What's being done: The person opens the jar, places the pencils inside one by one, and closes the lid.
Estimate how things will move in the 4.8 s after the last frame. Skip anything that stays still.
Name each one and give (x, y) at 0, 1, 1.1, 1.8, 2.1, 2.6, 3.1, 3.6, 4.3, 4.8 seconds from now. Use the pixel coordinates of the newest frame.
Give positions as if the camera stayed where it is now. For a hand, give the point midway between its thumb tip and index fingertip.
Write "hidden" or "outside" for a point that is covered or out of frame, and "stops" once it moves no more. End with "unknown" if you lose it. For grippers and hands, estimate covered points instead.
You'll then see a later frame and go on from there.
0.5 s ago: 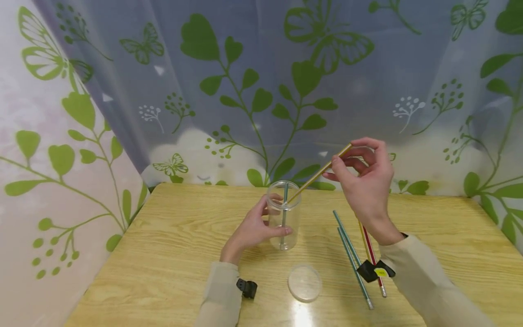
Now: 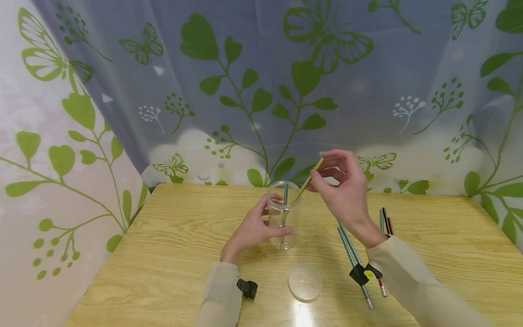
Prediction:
yellow pencil: (302, 191) (289, 212) (289, 213) (286, 216) (286, 216) (282, 219) stops
red pencil: (391, 231) (391, 231) (391, 231) (391, 231) (391, 231) (391, 231) (391, 231) (391, 231) (391, 231) (399, 255)
right hand: (315, 166) (296, 192) (295, 194) (294, 198) (293, 199) (310, 195) (344, 199) (372, 206) (387, 220) (388, 223)

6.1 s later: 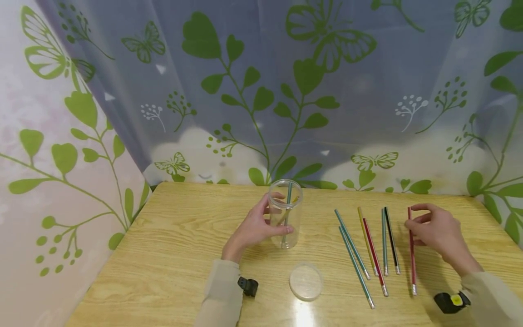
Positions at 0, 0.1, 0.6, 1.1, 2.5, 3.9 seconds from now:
red pencil: (412, 250) (411, 248) (407, 235) (403, 222) (388, 177) (331, 164)
right hand: (402, 213) (402, 211) (403, 200) (411, 192) (412, 156) (354, 144)

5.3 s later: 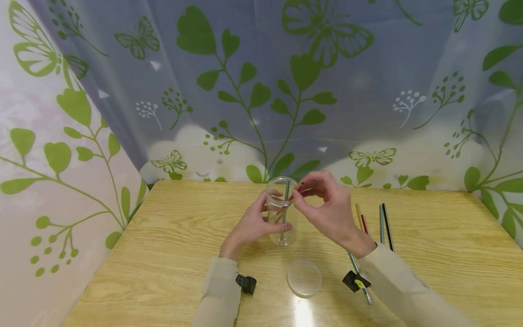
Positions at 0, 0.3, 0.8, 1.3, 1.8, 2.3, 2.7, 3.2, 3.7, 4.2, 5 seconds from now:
red pencil: (287, 205) (284, 210) (282, 213) (280, 214) stops
right hand: (297, 188) (292, 193) (286, 198) (286, 200) (318, 195) (356, 197) (377, 197) (382, 204) (380, 208) (383, 210) (391, 189)

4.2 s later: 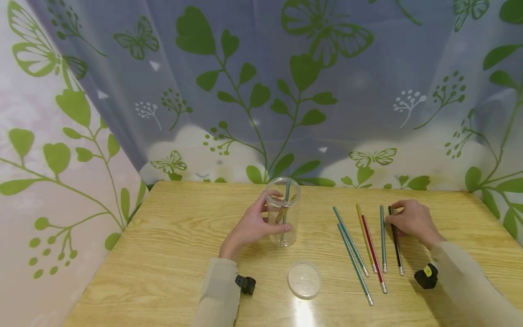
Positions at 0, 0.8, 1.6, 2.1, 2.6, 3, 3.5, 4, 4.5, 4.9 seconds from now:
black pencil: (395, 240) (395, 224) (385, 181) (373, 164) (349, 153) (321, 154) (297, 167) (287, 185) (284, 193) (282, 201)
right hand: (383, 211) (391, 190) (399, 162) (394, 145) (372, 137) (341, 136) (310, 150) (289, 165) (280, 171) (277, 179)

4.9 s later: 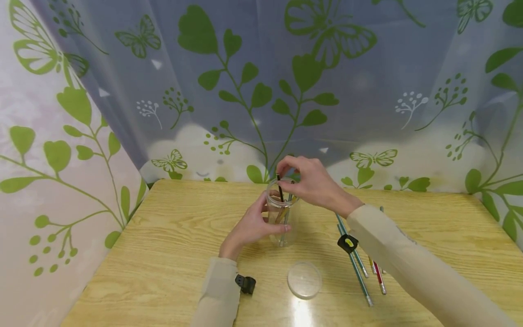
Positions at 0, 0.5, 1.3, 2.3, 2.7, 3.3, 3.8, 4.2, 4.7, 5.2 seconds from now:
black pencil: (283, 202) (280, 206) (281, 212) stops
teal pencil: (382, 209) (382, 209) (382, 209) (382, 209) (382, 209) (382, 209) (388, 243) (388, 235) (385, 208) (381, 180)
right hand: (277, 179) (274, 183) (278, 193) (340, 184) (365, 197) (378, 211) (379, 212) (381, 201) (384, 175) (385, 154)

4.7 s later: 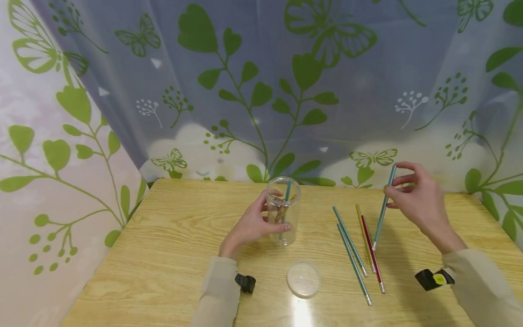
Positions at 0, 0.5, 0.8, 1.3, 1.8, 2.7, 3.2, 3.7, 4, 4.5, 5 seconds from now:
teal pencil: (384, 207) (379, 179) (373, 165) (353, 146) (313, 147) (284, 177) (282, 194) (281, 204) (281, 209) (281, 213) (281, 215)
right hand: (384, 175) (384, 153) (382, 141) (368, 124) (322, 124) (280, 155) (275, 174) (275, 182) (272, 184) (273, 183) (318, 171)

